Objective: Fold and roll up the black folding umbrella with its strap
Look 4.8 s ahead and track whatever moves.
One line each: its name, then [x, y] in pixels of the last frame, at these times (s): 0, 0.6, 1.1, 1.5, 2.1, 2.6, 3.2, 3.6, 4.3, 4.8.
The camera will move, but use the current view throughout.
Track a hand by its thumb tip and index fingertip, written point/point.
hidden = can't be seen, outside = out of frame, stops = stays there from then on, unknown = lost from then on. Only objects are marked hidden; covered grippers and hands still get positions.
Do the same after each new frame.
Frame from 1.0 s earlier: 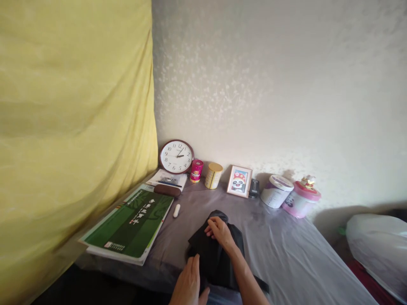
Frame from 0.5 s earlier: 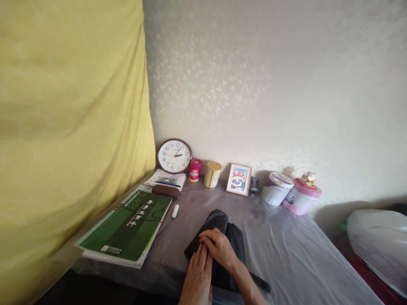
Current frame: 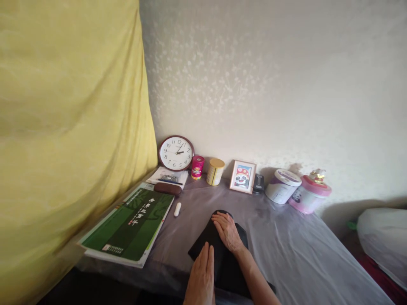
left hand: [206, 289]/[212, 248] [205, 291]/[210, 247] [205, 292]/[209, 248] [202, 292]/[208, 248] [202, 293]/[206, 248] [202, 288]/[204, 252] [208, 286]/[216, 259] [198, 276]/[212, 249] [194, 276]/[206, 246] [193, 281]/[203, 243]
right hand: [216, 222]/[210, 220] [228, 210]/[224, 211] unknown

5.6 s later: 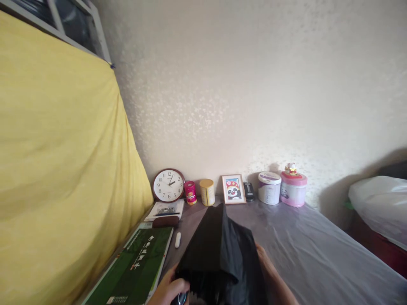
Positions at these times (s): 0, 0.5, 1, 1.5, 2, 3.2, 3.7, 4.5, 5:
black folding umbrella: [218, 255] [221, 258] [223, 261] [225, 264] [225, 264] [217, 262] [219, 261] [224, 263] [222, 264]

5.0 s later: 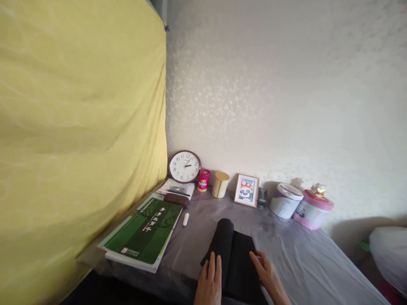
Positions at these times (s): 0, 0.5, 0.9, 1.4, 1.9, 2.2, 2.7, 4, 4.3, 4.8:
left hand: [209, 285]/[219, 257] [209, 294]/[218, 258] [209, 297]/[215, 261] [209, 294]/[214, 266] [209, 280]/[218, 260] [209, 279]/[218, 261] [207, 280]/[217, 259] [210, 294]/[214, 255] [210, 292]/[213, 255] [208, 295]/[213, 257]
right hand: [252, 254]/[251, 254] [236, 235]/[231, 234] [218, 231]/[217, 228] [214, 235]/[211, 234] [214, 245]/[208, 246] [218, 235]/[211, 235] [221, 220]/[216, 221] [248, 253]/[247, 253] [247, 248]/[243, 250] [224, 226]/[221, 226]

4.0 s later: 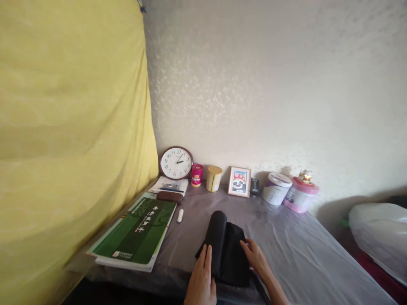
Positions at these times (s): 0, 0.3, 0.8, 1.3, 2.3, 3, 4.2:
left hand: [207, 283]/[209, 246] [207, 281]/[209, 247] [205, 284]/[209, 248] [205, 281]/[205, 255] [210, 278]/[212, 249] [206, 281]/[210, 250] [204, 280]/[208, 242]
right hand: [242, 240]/[242, 241] [241, 236]/[237, 239] [218, 218]/[215, 218] [210, 223]/[210, 220] [208, 231]/[203, 232] [211, 213]/[207, 215] [246, 241]/[241, 237]

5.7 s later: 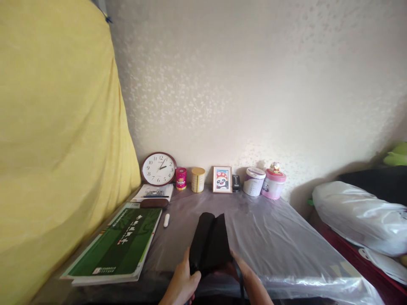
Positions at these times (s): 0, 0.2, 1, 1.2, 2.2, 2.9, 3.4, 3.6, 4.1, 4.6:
left hand: [199, 271]/[191, 247] [199, 275]/[189, 247] [197, 272]/[192, 245] [197, 273]/[191, 248] [195, 276]/[199, 249] [195, 276]/[196, 241] [199, 271]/[198, 239] [199, 273]/[197, 240] [198, 271]/[198, 250] [199, 266]/[195, 248]
right hand: [220, 246]/[219, 242] [232, 237]/[228, 236] unknown

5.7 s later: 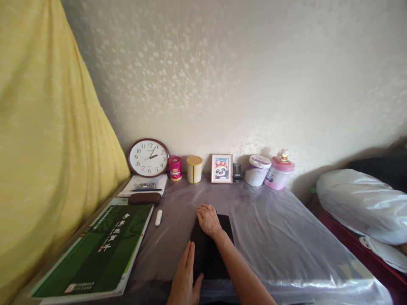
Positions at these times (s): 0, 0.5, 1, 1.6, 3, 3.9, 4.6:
right hand: [199, 213]/[194, 213] [236, 229]/[232, 227] [218, 237]/[218, 227] [194, 235]/[195, 227] [193, 230]/[188, 233] [232, 222]/[226, 221] [208, 239]/[207, 228]

